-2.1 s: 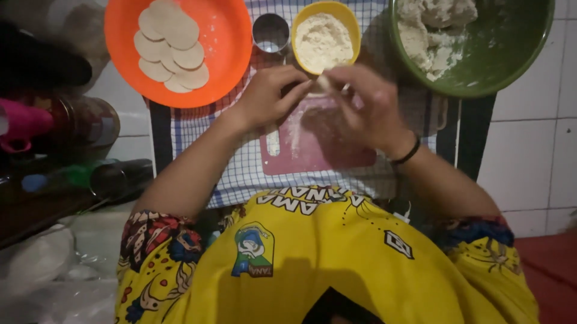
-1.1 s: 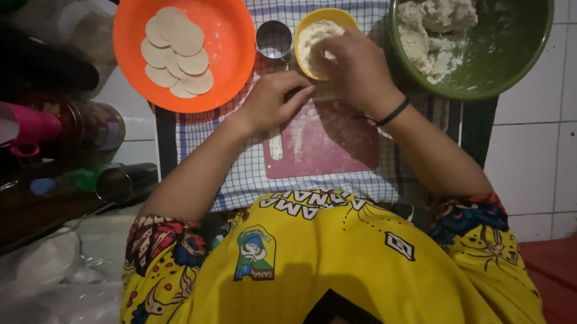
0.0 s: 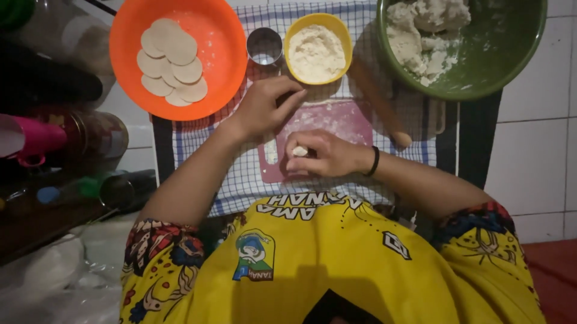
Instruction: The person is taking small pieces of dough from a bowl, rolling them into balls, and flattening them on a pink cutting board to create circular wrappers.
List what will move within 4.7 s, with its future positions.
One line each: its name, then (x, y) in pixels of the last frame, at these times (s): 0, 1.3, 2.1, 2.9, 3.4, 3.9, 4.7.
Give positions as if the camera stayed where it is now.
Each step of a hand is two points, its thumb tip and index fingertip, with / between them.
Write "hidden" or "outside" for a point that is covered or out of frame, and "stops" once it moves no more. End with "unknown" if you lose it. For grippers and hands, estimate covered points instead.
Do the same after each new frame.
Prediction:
small piece of dough: (299, 151) (298, 138) hidden hidden hidden hidden hidden
right hand: (287, 167)/(286, 161) (289, 144)/(279, 146) (291, 151)/(313, 164) (288, 148)/(314, 160) stops

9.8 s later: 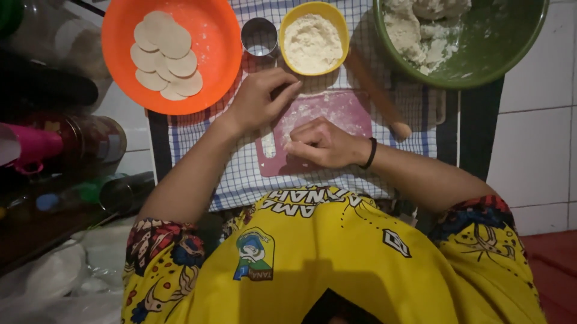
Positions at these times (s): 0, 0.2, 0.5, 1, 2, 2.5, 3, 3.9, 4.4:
small piece of dough: hidden hidden hidden hidden (293, 119) (291, 120) (300, 128) (296, 128) (296, 125)
left hand: (297, 89)/(297, 90) (297, 89)/(297, 90) (297, 88)/(296, 88) (296, 88)/(297, 89) (300, 102)/(295, 86) (298, 90)/(293, 87) (296, 89)/(295, 90) (295, 90)/(294, 91) (297, 94)/(296, 94)
right hand: (287, 146)/(311, 157) (287, 146)/(312, 158) (287, 146)/(312, 158) (286, 146)/(312, 157) (288, 126)/(270, 112) (285, 136)/(270, 118) (288, 135)/(285, 139) (286, 140)/(270, 126) (289, 137)/(277, 135)

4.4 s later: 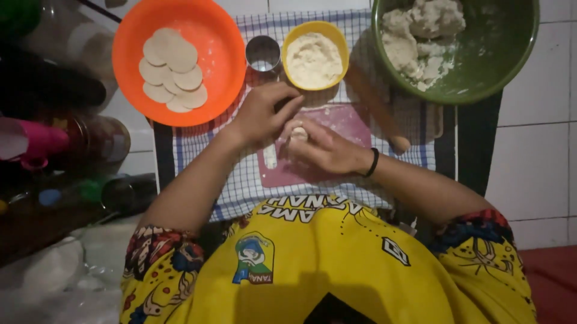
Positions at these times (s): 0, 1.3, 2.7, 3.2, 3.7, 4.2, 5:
right hand: (291, 145)/(280, 143) (295, 142)/(289, 155) (287, 146)/(278, 151) (297, 150)/(319, 168) (287, 144)/(273, 123) (291, 139)/(276, 142) (296, 153)/(315, 169)

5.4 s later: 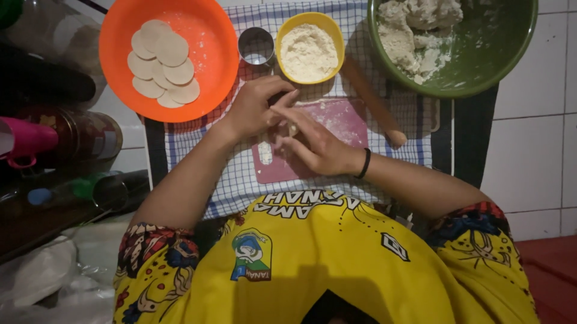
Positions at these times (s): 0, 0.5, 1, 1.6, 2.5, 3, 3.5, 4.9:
small piece of dough: (292, 130) (296, 143) (316, 134) (297, 131) (294, 141) (291, 137) hidden hidden
right hand: (285, 140)/(275, 112) (279, 158)/(279, 146) (302, 145)/(306, 138) (286, 144)/(285, 135) (283, 153)/(280, 143) (281, 150)/(276, 140) (283, 159)/(292, 151) (278, 147)/(278, 144)

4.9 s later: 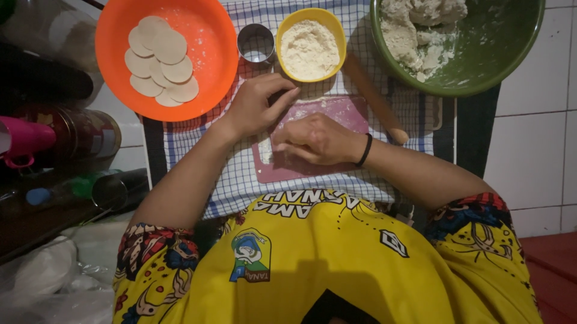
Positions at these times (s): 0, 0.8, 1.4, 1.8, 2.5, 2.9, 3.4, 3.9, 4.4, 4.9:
right hand: (278, 149)/(278, 145) (286, 153)/(292, 152) (281, 154)/(283, 147) (278, 168)/(289, 154) (282, 165)/(295, 155) (283, 159)/(283, 150) (280, 159)/(285, 154) (283, 159)/(295, 153) (282, 154)/(287, 150) (283, 158)/(293, 150)

